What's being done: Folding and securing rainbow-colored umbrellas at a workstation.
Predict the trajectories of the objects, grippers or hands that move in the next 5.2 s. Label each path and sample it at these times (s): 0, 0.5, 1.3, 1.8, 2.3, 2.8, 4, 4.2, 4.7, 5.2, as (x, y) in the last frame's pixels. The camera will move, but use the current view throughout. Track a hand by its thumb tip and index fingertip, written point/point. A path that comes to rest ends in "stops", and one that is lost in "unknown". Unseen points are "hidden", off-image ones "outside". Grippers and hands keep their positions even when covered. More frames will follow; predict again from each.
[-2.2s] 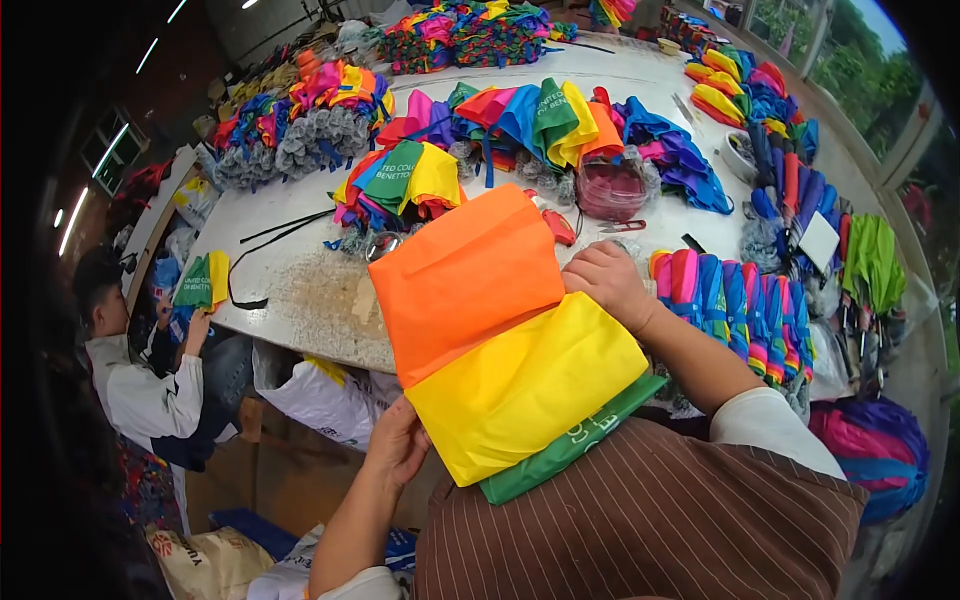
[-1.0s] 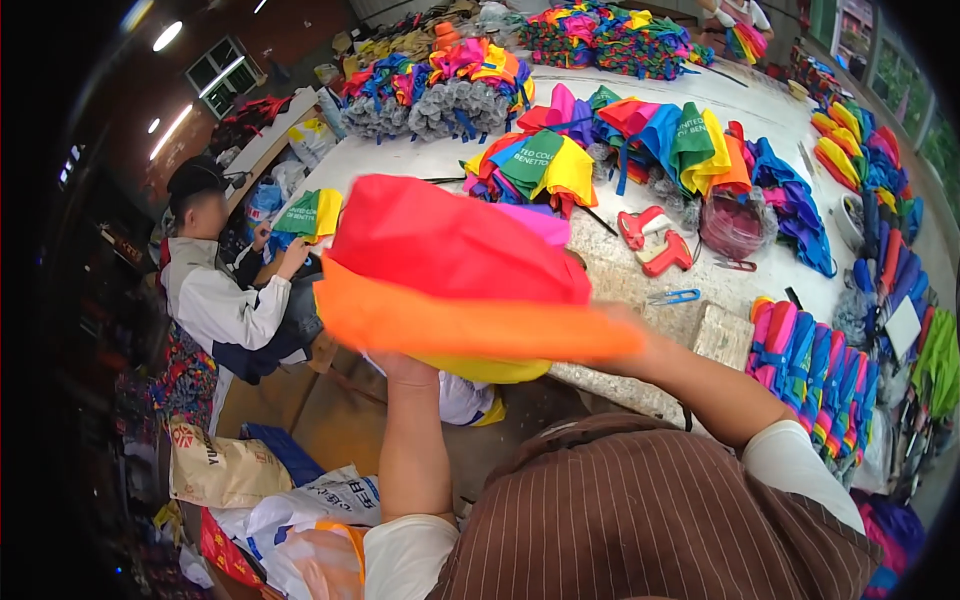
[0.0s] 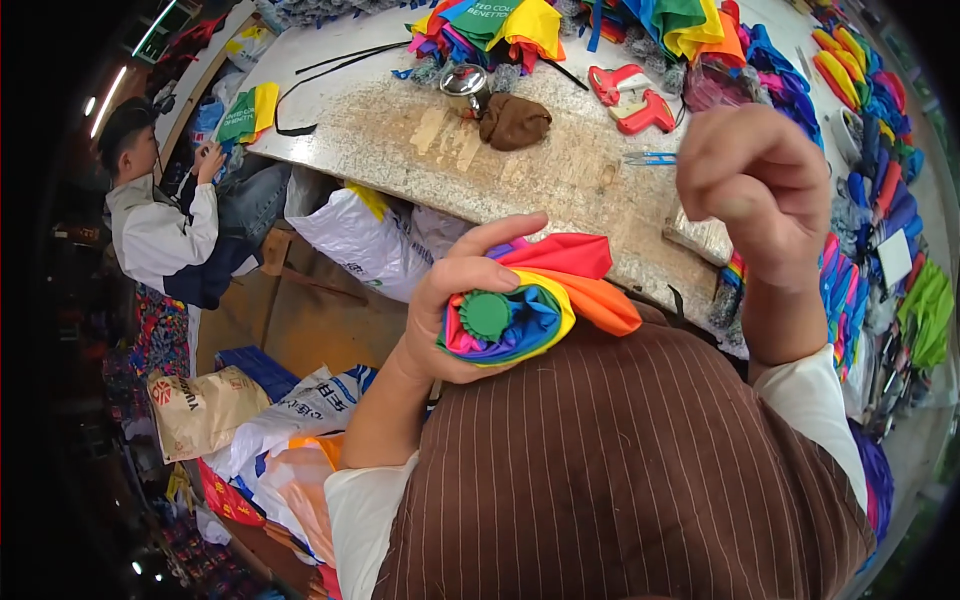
rainbow folding umbrella: (522, 300) (525, 343) (547, 213) (535, 178) (550, 140) (506, 164) (503, 154) (504, 157) (467, 180) (498, 192)
left hand: (541, 355)/(514, 275) (560, 384)/(568, 326) (535, 157)/(467, 8) (531, 93)/outside (463, 77)/(427, 42) (468, 97)/(440, 86) (424, 54)/(379, 16) (440, 66)/(398, 40) (388, 119)/(408, 98) (422, 140)/(440, 81)
right hand: (688, 216)/(683, 201) (577, 375)/(522, 388) (554, 207)/(454, 192) (571, 273)/(497, 202) (559, 202)/(561, 149) (599, 144)/(602, 117) (526, 248)/(489, 183) (535, 234)/(523, 174) (551, 222)/(551, 162) (565, 236)/(559, 149)

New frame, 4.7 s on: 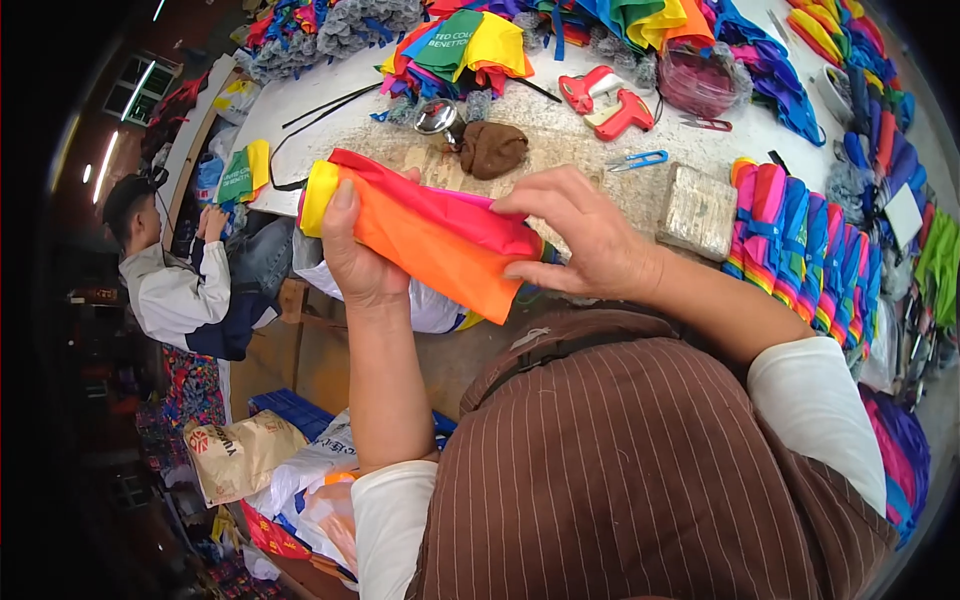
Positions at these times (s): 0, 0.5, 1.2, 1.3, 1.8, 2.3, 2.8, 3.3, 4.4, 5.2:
rainbow folding umbrella: (427, 237) (438, 259) (479, 214) (499, 218) (425, 242) (528, 237) (488, 232) (485, 247) (851, 249) hidden
left hand: (344, 194)/(362, 166) (354, 231)/(367, 163) (394, 136)/(361, 103) (411, 193)/(394, 137) (374, 234)/(374, 173) (360, 206)/(431, 173) (401, 185)/(430, 183) (410, 188)/(432, 182) (524, 150)/(541, 147) (508, 184)/(513, 183)
right hand: (518, 260)/(504, 204) (517, 283)/(501, 195) (541, 284)/(515, 203) (554, 290)/(522, 217) (561, 233)/(558, 244) (540, 213)/(526, 204) (528, 314)/(515, 308) (562, 300)/(570, 287) (838, 279)/(868, 252) (767, 159)/(779, 123)

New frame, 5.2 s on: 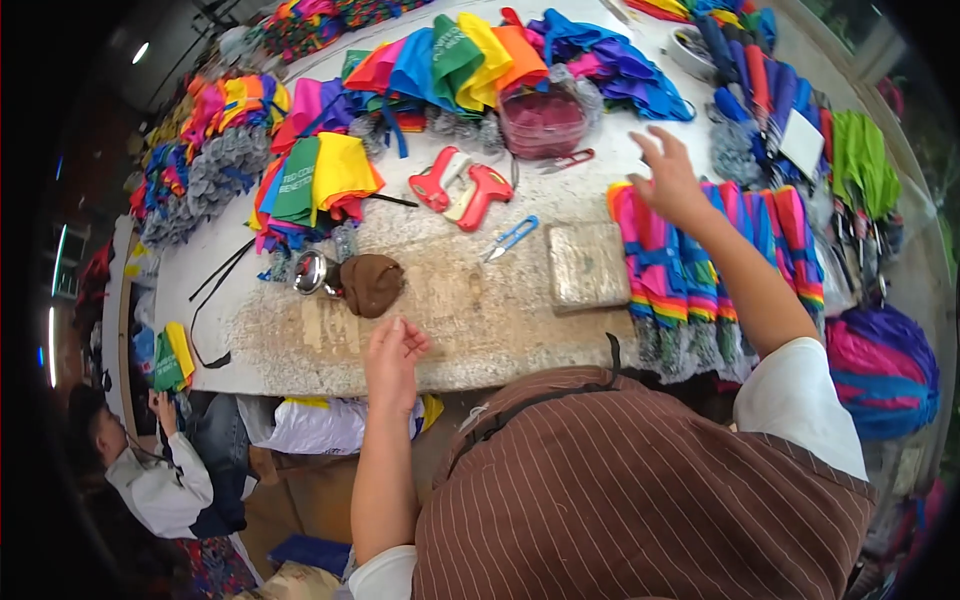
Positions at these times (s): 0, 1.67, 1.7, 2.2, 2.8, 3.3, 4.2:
rainbow folding umbrella: (312, 114) (265, 262) (260, 288) (302, 303) (340, 277) (418, 226) (494, 255)
left hand: (395, 324)/(400, 320) (272, 363)/(286, 321) (277, 361)/(289, 320) (253, 340)/(267, 297) (324, 327)/(329, 297) (310, 373)/(322, 361) (427, 402)/(403, 368)
right hand: (636, 178)/(636, 135) (388, 301)/(353, 357) (383, 323)/(356, 378) (378, 257)/(370, 312) (392, 369)/(369, 355) (465, 297)/(446, 287) (501, 293)/(471, 259)

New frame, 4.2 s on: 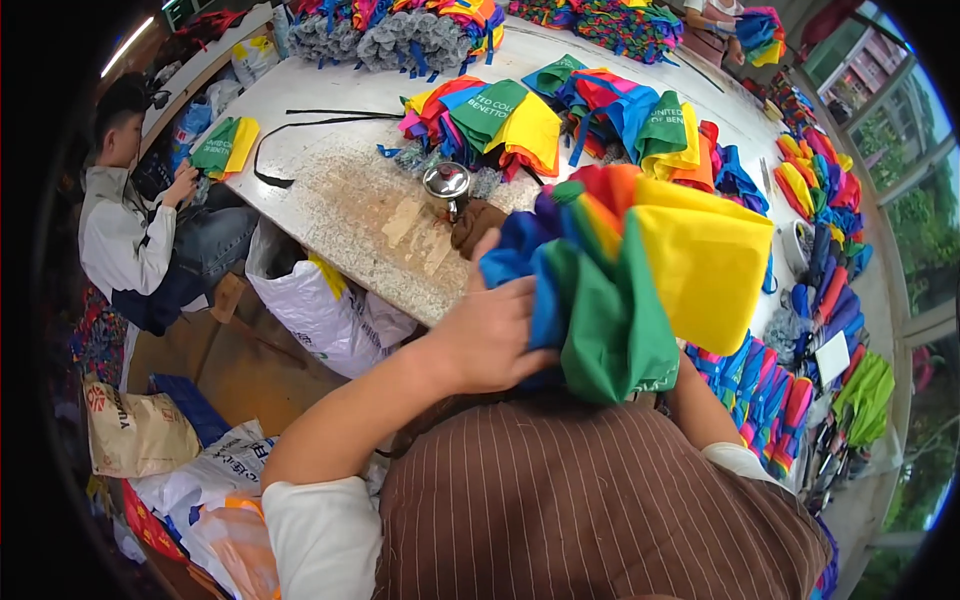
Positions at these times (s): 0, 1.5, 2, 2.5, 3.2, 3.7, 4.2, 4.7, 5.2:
rainbow folding umbrella: (615, 285) (588, 272) (557, 276) (588, 291) (620, 293) (638, 275) (647, 259) (613, 272) (566, 202)
left hand: (542, 347)/(547, 308) (519, 390)/(518, 342) (435, 231)/(462, 236) (505, 245)/(493, 262) (385, 86)/(402, 44) (573, 270)/(569, 249) (554, 229)/(543, 178) (476, 243)/(463, 249) (463, 266)/(452, 210)
right hand: (602, 314)/(597, 275) (617, 275)/(613, 253) (608, 281)/(610, 270) (630, 266)/(630, 243) (668, 307)/(661, 301) (590, 267)/(583, 265) (630, 222)/(622, 223) (598, 292)/(590, 293) (660, 337)/(647, 307)

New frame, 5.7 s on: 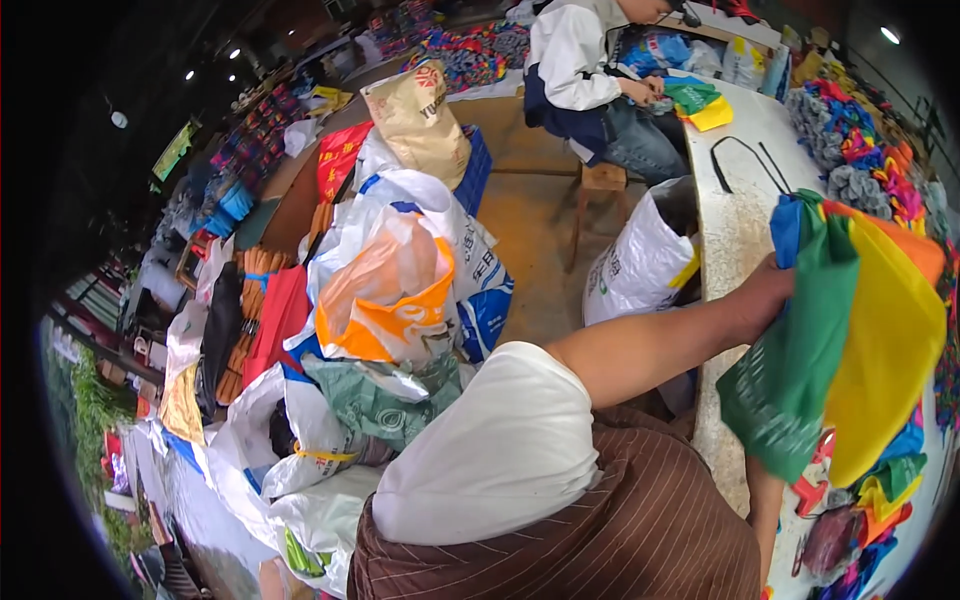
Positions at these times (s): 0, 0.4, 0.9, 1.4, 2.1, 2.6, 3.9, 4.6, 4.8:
rainbow folding umbrella: (833, 322) (789, 332) (766, 368) (722, 379) (735, 450) (737, 465) (825, 452) (816, 462) (798, 415)
left hand: (821, 276)/(832, 266) (784, 303)/(797, 262) (750, 334)/(768, 282) (715, 372)/(721, 313) (686, 465)/(710, 439) (690, 482)/(714, 470) (863, 450)/(912, 373) (878, 395)/(907, 328) (850, 327)/(857, 274)
right hand: (747, 437)/(758, 417) (734, 436)/(753, 404) (739, 443)/(742, 414) (744, 423)/(774, 406) (747, 508)/(758, 501) (751, 502)/(755, 490) (785, 481)/(787, 409) (772, 504)/(765, 449) (763, 457)/(770, 418)

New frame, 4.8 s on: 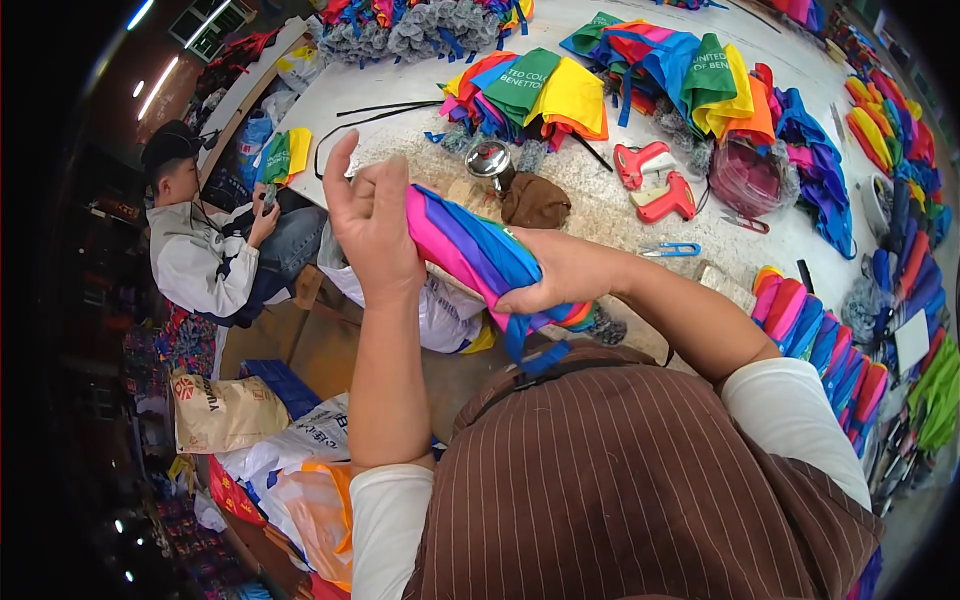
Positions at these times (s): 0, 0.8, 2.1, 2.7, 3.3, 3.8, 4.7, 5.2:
rainbow folding umbrella: (483, 262) (460, 289) (482, 312) (477, 319) (479, 222) (480, 226) (529, 260) (497, 248)
left hand: (396, 171)/(355, 141) (447, 267)/(426, 216) (470, 314)/(432, 259) (434, 333)/(378, 254) (432, 173)/(388, 114) (472, 198)/(460, 171) (428, 199)/(469, 187) (446, 197)/(449, 194)
right hand: (512, 322)/(492, 282) (512, 277)/(496, 211) (493, 279)/(490, 253) (504, 224)/(477, 179) (502, 284)/(501, 216) (535, 255)/(534, 195) (557, 229)/(540, 216) (538, 349)/(520, 337)

